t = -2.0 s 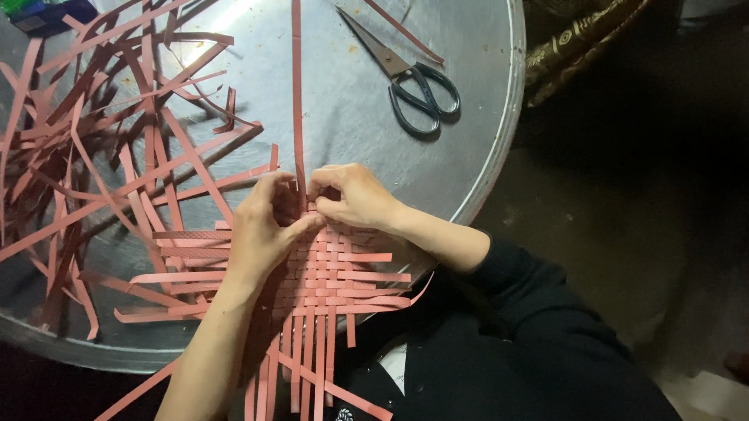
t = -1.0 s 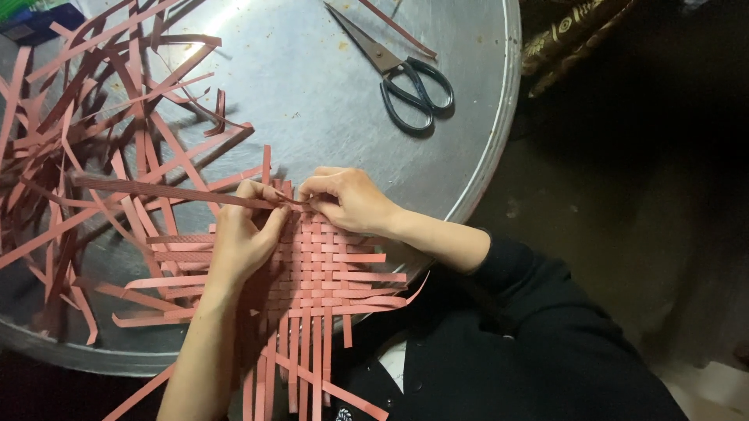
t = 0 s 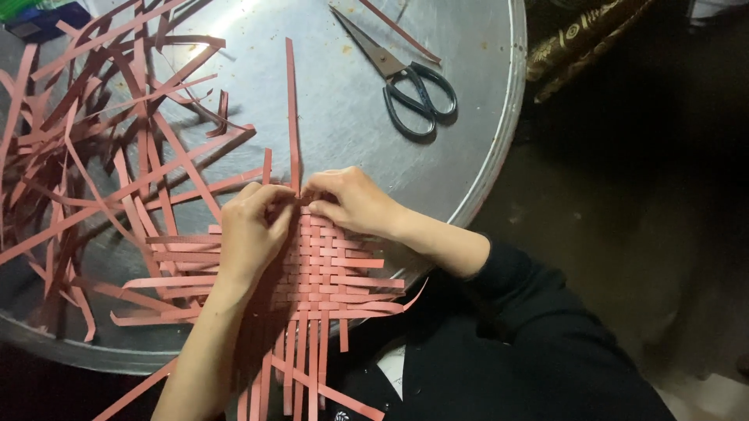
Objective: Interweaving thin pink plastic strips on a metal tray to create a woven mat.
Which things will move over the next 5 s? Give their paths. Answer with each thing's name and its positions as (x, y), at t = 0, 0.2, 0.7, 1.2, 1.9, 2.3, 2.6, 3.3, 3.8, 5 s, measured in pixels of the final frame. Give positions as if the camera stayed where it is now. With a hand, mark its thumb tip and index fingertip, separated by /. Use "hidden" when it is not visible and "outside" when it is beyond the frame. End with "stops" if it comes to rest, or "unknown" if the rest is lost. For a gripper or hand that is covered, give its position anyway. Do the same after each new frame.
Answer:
left hand: (293, 204)/(295, 195) (296, 205)/(296, 198) (300, 208)/(302, 200) (285, 215)/(301, 202) (298, 206)/(279, 195) (256, 197)/(287, 187) (255, 210)/(289, 191) (272, 215)/(278, 218) (277, 211)/(285, 207) (262, 218)/(277, 208)
right hand: (308, 207)/(302, 199) (312, 206)/(304, 201) (317, 218)/(315, 199) (322, 213)/(319, 207) (311, 223)/(300, 205) (291, 205)/(296, 203) (287, 200)/(283, 193) (290, 200)/(285, 201) (297, 204)/(288, 202) (297, 203)/(281, 200)

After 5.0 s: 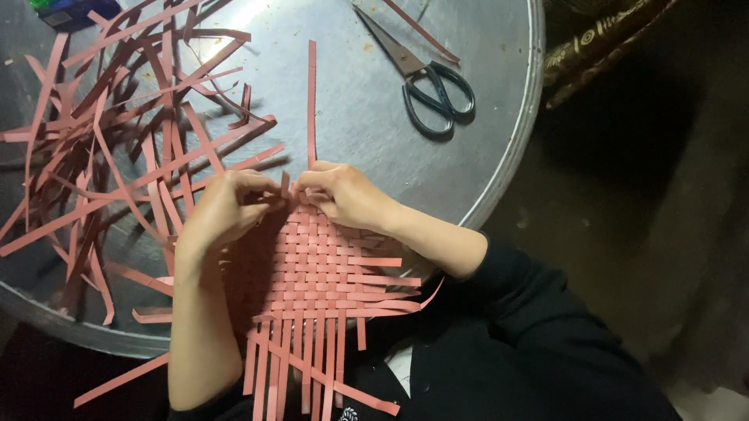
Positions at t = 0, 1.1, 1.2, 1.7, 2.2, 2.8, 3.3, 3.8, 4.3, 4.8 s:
pink woven mat: (302, 269) (302, 272) (302, 272) (301, 272) (300, 275) (303, 275) (302, 275) (294, 254) (291, 253) (297, 250)
left hand: (275, 212)/(291, 202) (298, 215)/(283, 206) (300, 214)/(286, 206) (307, 202)/(285, 208) (300, 202)/(283, 202) (283, 196)/(280, 179) (292, 201)/(287, 186) (275, 181)/(271, 173) (278, 194)/(283, 184) (283, 189)/(285, 188)
right hand: (310, 198)/(295, 195) (331, 194)/(325, 193) (330, 207)/(325, 197) (329, 209)/(326, 205) (301, 214)/(297, 191) (299, 213)/(290, 197) (307, 220)/(308, 166) (299, 207)/(299, 179) (297, 203)/(295, 177) (303, 177)/(302, 169)

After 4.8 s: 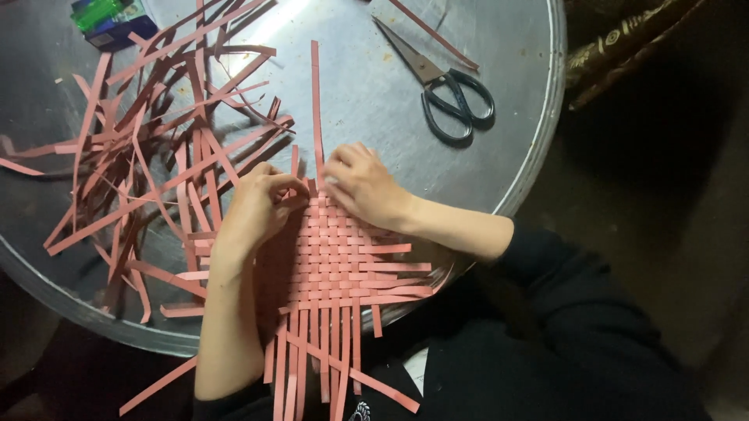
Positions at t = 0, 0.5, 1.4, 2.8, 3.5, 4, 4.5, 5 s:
left hand: (306, 199)/(308, 197) (299, 196)/(298, 183) (285, 204)/(302, 192) (295, 196)/(306, 190) (313, 198)/(310, 194) (311, 199)/(310, 195) (301, 196)/(308, 190) (298, 198)/(306, 190)
right hand: (325, 188)/(325, 180) (312, 192)/(306, 181) (313, 190)/(302, 186) (320, 182)/(339, 188) (321, 182)/(342, 188) (319, 196)/(313, 187) (320, 194)/(317, 190) (320, 194)/(330, 185)

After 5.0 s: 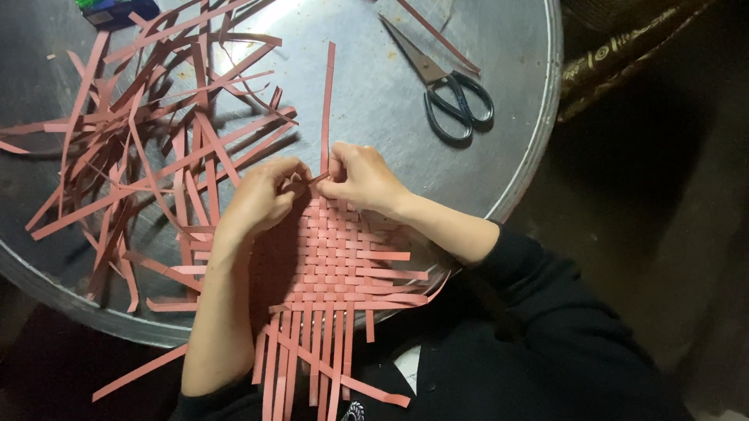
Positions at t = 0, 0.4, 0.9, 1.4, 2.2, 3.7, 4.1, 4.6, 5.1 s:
pink woven mat: (318, 258) (318, 259) (319, 262) (320, 263) (321, 264) (321, 263) (322, 232) stops
loose pink plastic strip: (157, 363) (157, 363) (157, 363) (157, 363) (157, 363) (157, 363) (157, 363) (231, 354) (112, 153)
left hand: (301, 188)/(309, 181) (293, 195)/(306, 188) (307, 198)/(311, 191) (315, 205)/(316, 192) (302, 195)/(300, 194) (302, 208)/(300, 195) (282, 170)/(274, 151) (290, 287)/(276, 263) outside
right hand: (324, 185)/(334, 177) (319, 190)/(323, 182) (326, 191)/(324, 188) (325, 203)/(323, 190) (326, 205)/(323, 194) (322, 199)/(327, 193) (327, 166)/(323, 160) (328, 157)/(325, 156) (338, 154)/(331, 159)

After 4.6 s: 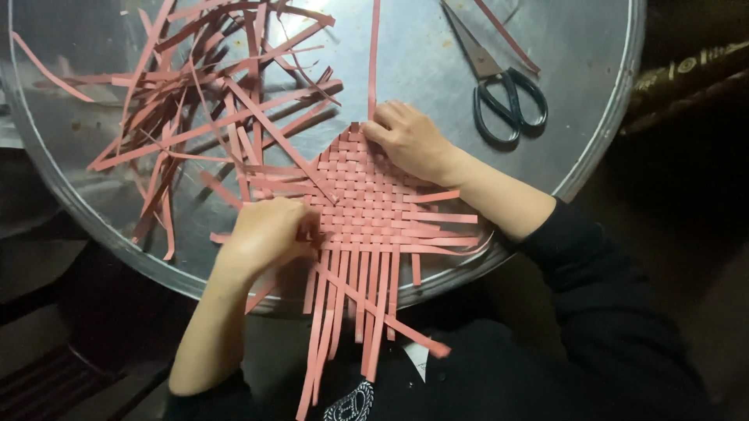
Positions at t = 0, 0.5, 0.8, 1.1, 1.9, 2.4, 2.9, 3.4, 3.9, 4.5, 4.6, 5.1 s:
loose pink plastic strip: (262, 292) (177, 100) (226, 64) (229, 46) stops
left hand: (318, 253)/(308, 229) (83, 65)/(83, 54) (80, 37)/(12, 9) (285, 177)/(289, 155) (323, 115)/(329, 106) (354, 124)/(359, 112) (357, 131)/(362, 129) (356, 133)/(365, 129) (341, 143)/(366, 129) (353, 136)/(363, 128) stops
right hand: (372, 134)/(370, 133) (383, 132)/(375, 135) (371, 134)/(373, 136) (371, 131)/(371, 135) (371, 134)/(373, 137) (375, 130)/(372, 130) (377, 132)/(374, 119) (372, 137)/(364, 118) (370, 141)/(358, 123) (372, 135)/(363, 128) stops

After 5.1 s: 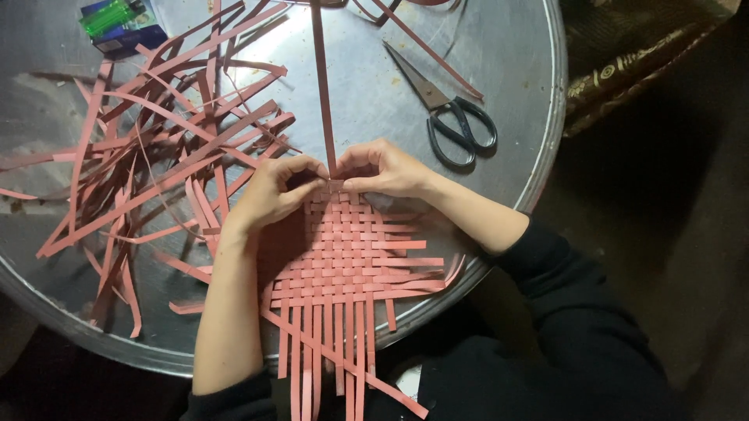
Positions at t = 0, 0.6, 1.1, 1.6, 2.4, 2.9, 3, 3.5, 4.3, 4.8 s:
long pink plastic strip: (279, 322) (279, 322) (279, 322) (279, 322) (279, 322) (279, 322) (279, 322) (279, 322) (284, 327) (139, 340)
left hand: (322, 183)/(330, 177) (321, 184)/(327, 182) (324, 185)/(328, 177) (328, 196)/(331, 181) (327, 198)/(332, 168) (322, 195)/(334, 167) (323, 186)/(327, 167) (331, 188)/(326, 177) (147, 234)/(130, 230) outside
right hand: (338, 191)/(327, 178) (339, 189)/(334, 186) (339, 179)/(332, 185) (335, 178)/(331, 178) (337, 175)/(335, 177) (334, 174)/(342, 178) (333, 173)/(342, 179) (341, 166)/(349, 178) (357, 143)/(360, 156) (354, 205)/(368, 198)

